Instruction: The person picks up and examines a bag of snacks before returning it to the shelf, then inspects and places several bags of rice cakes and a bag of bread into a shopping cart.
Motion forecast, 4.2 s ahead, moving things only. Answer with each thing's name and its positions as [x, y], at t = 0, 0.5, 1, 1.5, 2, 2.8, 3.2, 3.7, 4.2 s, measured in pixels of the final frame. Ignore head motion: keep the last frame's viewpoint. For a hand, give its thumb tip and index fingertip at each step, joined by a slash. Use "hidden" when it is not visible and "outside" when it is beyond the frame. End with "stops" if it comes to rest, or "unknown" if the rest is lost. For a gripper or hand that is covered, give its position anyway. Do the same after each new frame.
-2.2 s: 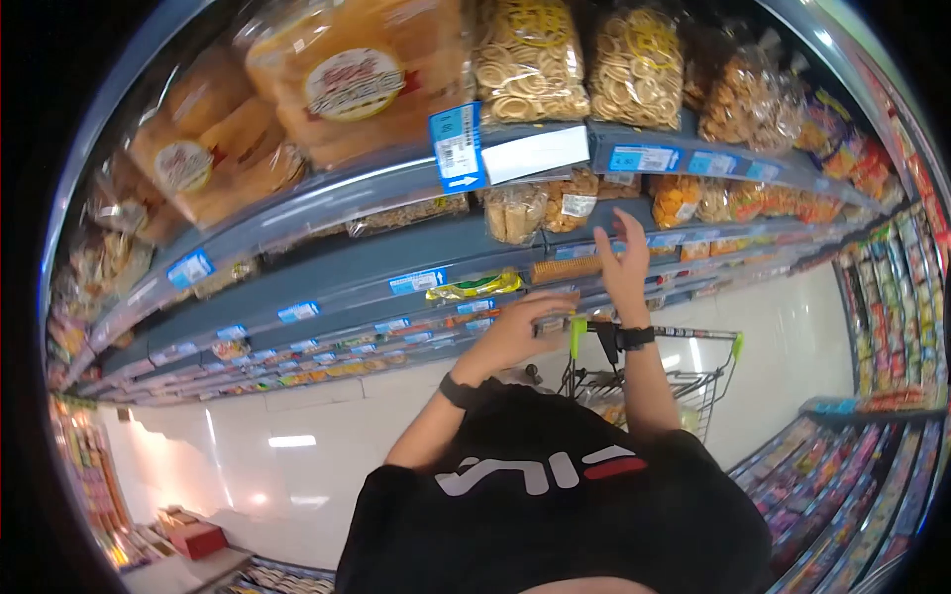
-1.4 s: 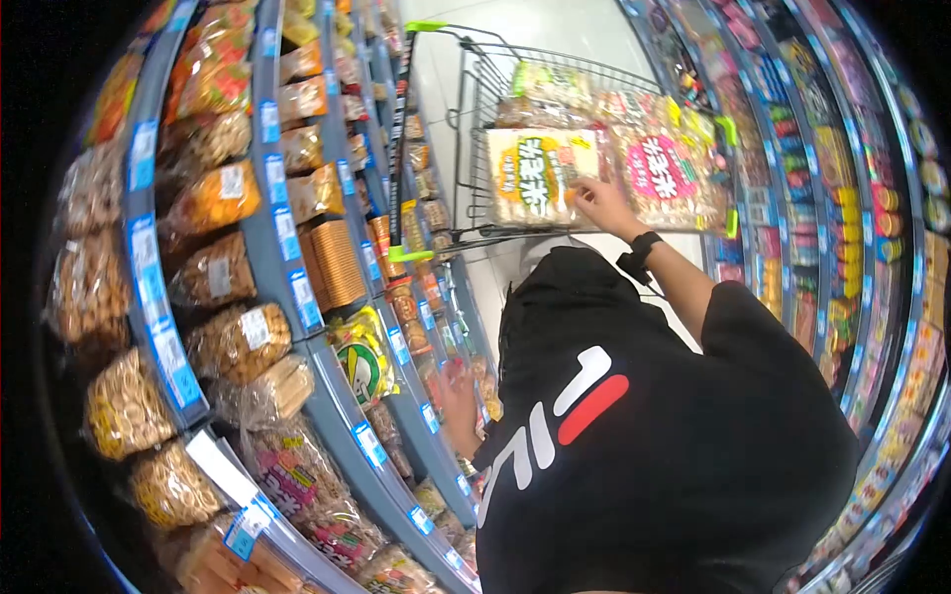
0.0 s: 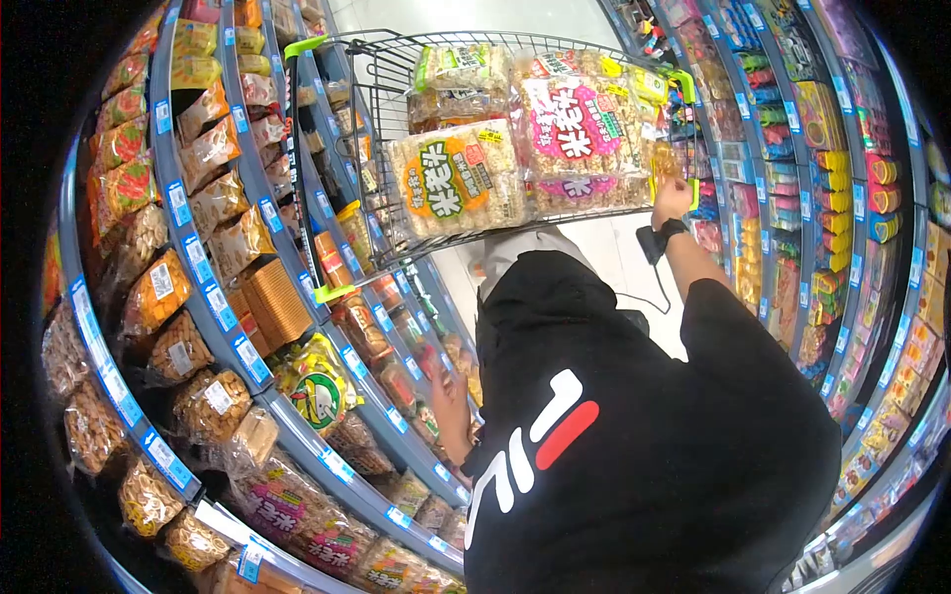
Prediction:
clear bag of finger biscuits: hidden hidden [679, 170] [594, 382] [526, 465] [383, 447] [374, 451] [369, 459] [365, 451]
left hand: [462, 375]/[440, 364] [519, 381]/[494, 372] [587, 384]/[564, 382] [607, 408]/[568, 422] [560, 441]/[521, 435] [401, 463]/[391, 436] [390, 480]/[380, 441] [391, 498]/[376, 451] [384, 483]/[366, 458]
right hand: [672, 176]/[673, 178] [634, 140]/[632, 145] [688, 138]/[687, 127] [620, 367]/[592, 370] [531, 467]/[500, 459] [404, 453]/[375, 436] [379, 453]/[364, 441] [364, 453]/[363, 444] [360, 436]/[359, 428]

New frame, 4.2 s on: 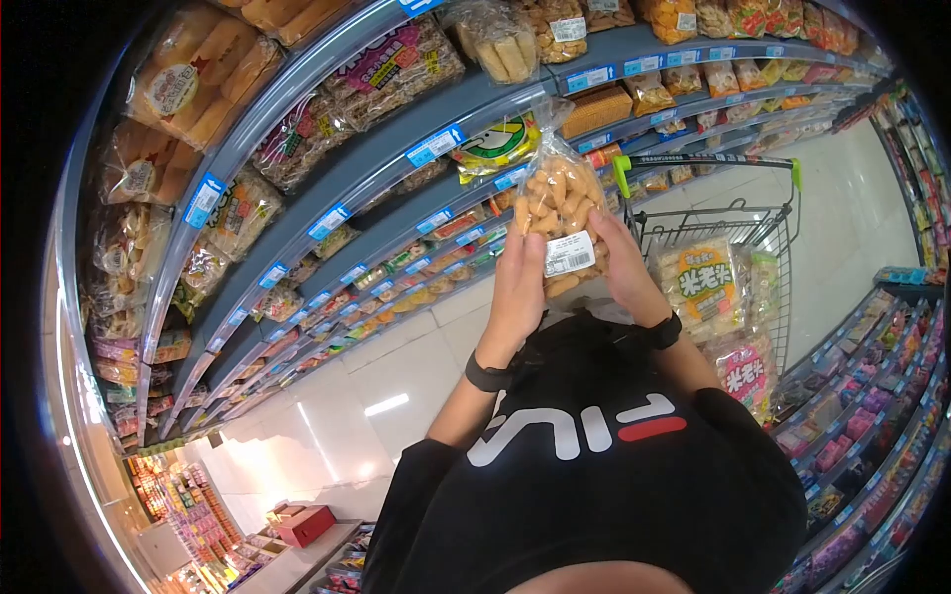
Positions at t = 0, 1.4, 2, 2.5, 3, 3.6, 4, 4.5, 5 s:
clear bag of finger biscuits: [562, 211] [574, 174] [559, 205] [604, 164] [616, 117] [648, 31] [625, 26] [616, 14] [616, 14]
left hand: [537, 234]/[539, 208] [594, 222]/[560, 174] [559, 227]/[542, 185] [602, 202]/[573, 164] [640, 129]/[613, 95] [649, 39]/outside [646, 48]/outside [651, 90]/[628, 43] [666, 190]/[678, 176]
right hand: [593, 213]/[571, 204] [602, 209]/[595, 171] [582, 237]/[585, 167] [615, 206]/[631, 150] [632, 159]/[669, 108] [622, 36]/[666, 18] [620, 28]/outside [657, 72]/[672, 54] [720, 319]/[730, 320]

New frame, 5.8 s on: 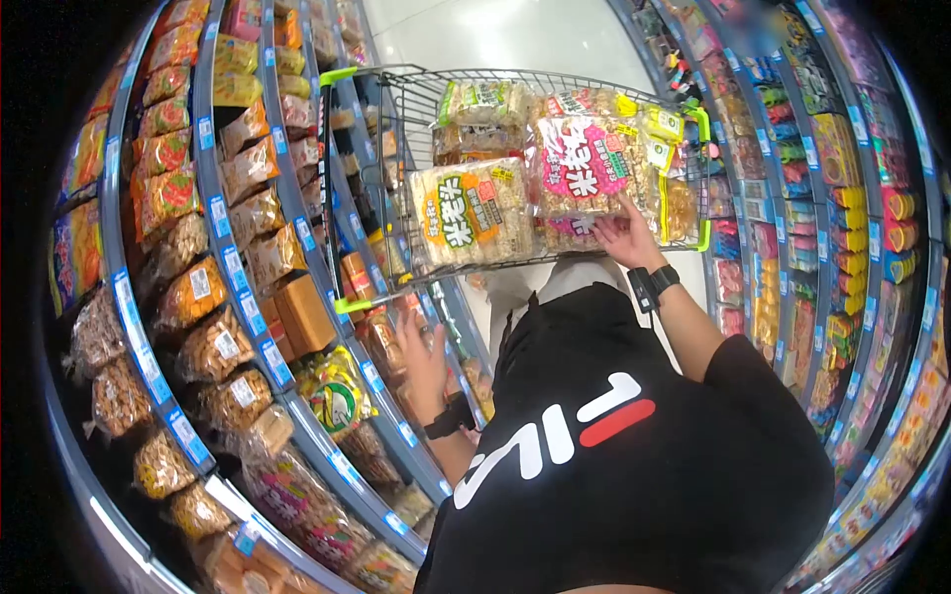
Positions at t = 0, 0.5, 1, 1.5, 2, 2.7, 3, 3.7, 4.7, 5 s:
pink-label bag of puffed wheat cakes: [584, 160] [602, 148] [434, 457] [521, 560] [540, 549] [537, 552] [532, 554] [513, 569] [525, 541] [511, 540]
left hand: [441, 329]/[414, 308] [505, 395]/[476, 384] [548, 503]/[503, 495] outside/[535, 587] [571, 590]/[548, 583] [569, 590]/[551, 585] [564, 592]/[545, 583] [551, 590]/[527, 576] [558, 576]/[529, 555] [549, 575]/[517, 566]
right hand: [622, 197]/[612, 211] [642, 161]/[628, 161] [501, 474]/[479, 464] [577, 551]/[543, 546] [580, 557]/[554, 548] [573, 553]/[550, 542] [577, 543]/[553, 533] [559, 563]/[532, 579] [536, 568]/[494, 546] [524, 557]/[477, 533]

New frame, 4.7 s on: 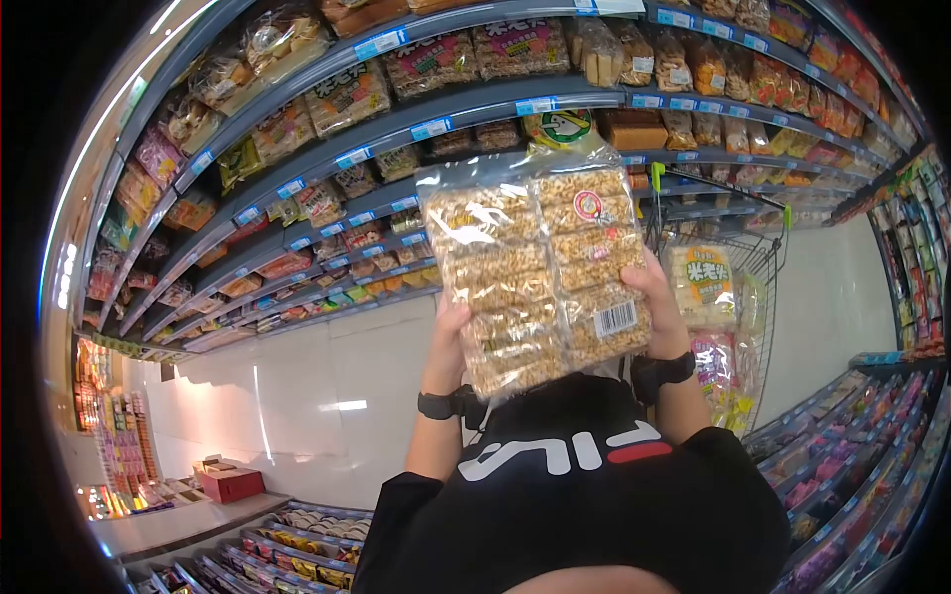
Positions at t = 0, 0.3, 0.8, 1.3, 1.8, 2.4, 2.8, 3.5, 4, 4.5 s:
pink-label bag of puffed wheat cakes: [538, 270] [545, 252] [517, 210] [497, 230] [529, 234] [554, 228] [577, 216] [608, 211] [593, 210] [530, 147]
left hand: [465, 307]/[466, 273] [497, 292]/[476, 251] [555, 300]/[509, 240] [456, 291]/[465, 254] [471, 289]/[486, 257] [505, 265]/[486, 239] [540, 247]/[520, 219] [568, 268]/[549, 231] [528, 207]/[518, 183] [467, 143]/[444, 130]
right hand: [629, 273]/[609, 232] [621, 262]/[615, 220] [543, 283]/[559, 225] [646, 224]/[634, 201] [634, 253]/[623, 221] [648, 247]/[639, 217] [666, 239]/[653, 210] [652, 236]/[655, 202] [636, 183]/[624, 167] [598, 126]/[596, 120]

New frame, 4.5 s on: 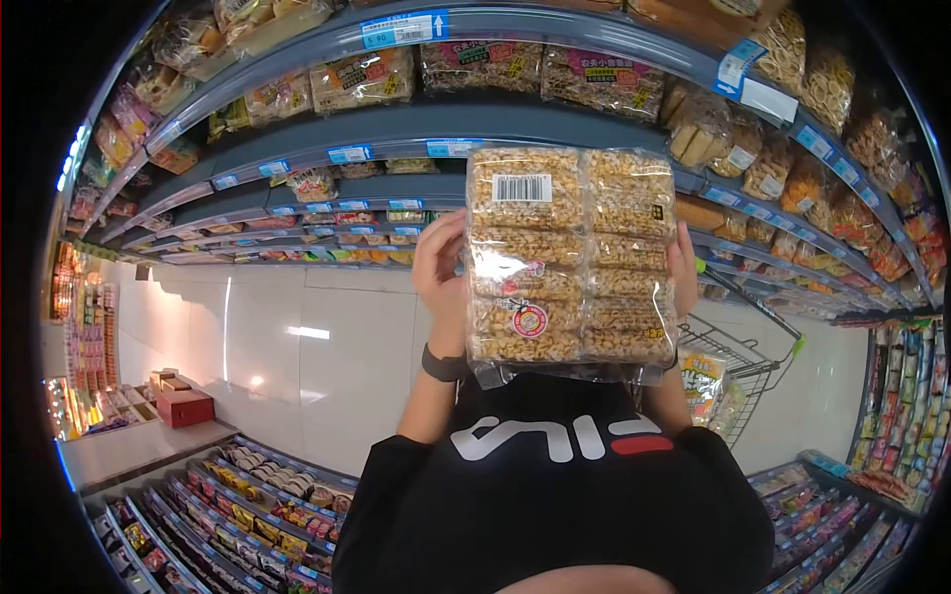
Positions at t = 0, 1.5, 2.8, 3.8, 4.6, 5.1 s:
pink-label bag of puffed wheat cakes: [571, 260] [395, 209] [411, 100] hidden [470, 68] [470, 68]
left hand: [489, 249]/[461, 222] [437, 263]/[415, 243] [388, 139]/[354, 128] [416, 114]/[409, 99] [418, 361]/[427, 328] [541, 411]/[556, 386]
right hand: [663, 243]/[663, 223] [420, 187]/[456, 126] [474, 113]/[490, 94] [527, 102]/[535, 89] [516, 394]/[525, 383] [599, 473]/[607, 465]

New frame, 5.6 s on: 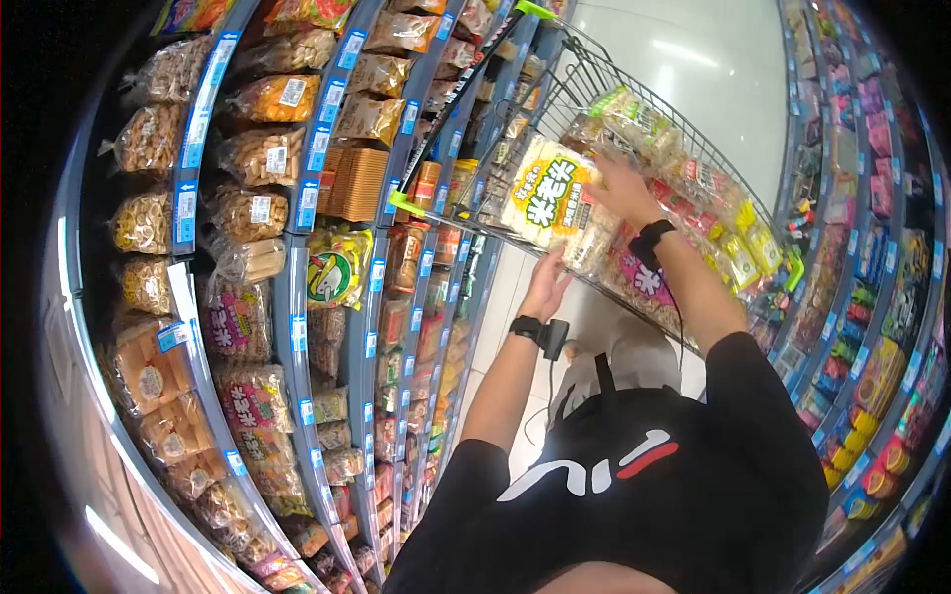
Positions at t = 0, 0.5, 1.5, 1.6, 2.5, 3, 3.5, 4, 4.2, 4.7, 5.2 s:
orange-label bag of white rice cakes: [557, 200] [535, 265] [466, 555] [468, 553] [470, 565] [452, 586] [492, 572] [503, 553] [516, 547] [529, 551] [534, 542]
left hand: [557, 250]/[561, 244] [523, 327]/[514, 305] outside/[443, 576] [467, 591]/[446, 574] outside/[464, 585] outside/[497, 588] outside/[480, 583] outside/[494, 580] [530, 592]/[507, 576] outside/[510, 588] outside/[510, 584]
right hand: [589, 183]/[598, 155] [598, 261]/[598, 225] [487, 582]/[466, 548] [491, 580]/[472, 546] outside/[475, 572] outside [510, 593]/[488, 567] [558, 576]/[531, 539] [572, 567]/[545, 528] [578, 561]/[558, 534] [577, 549]/[563, 521]

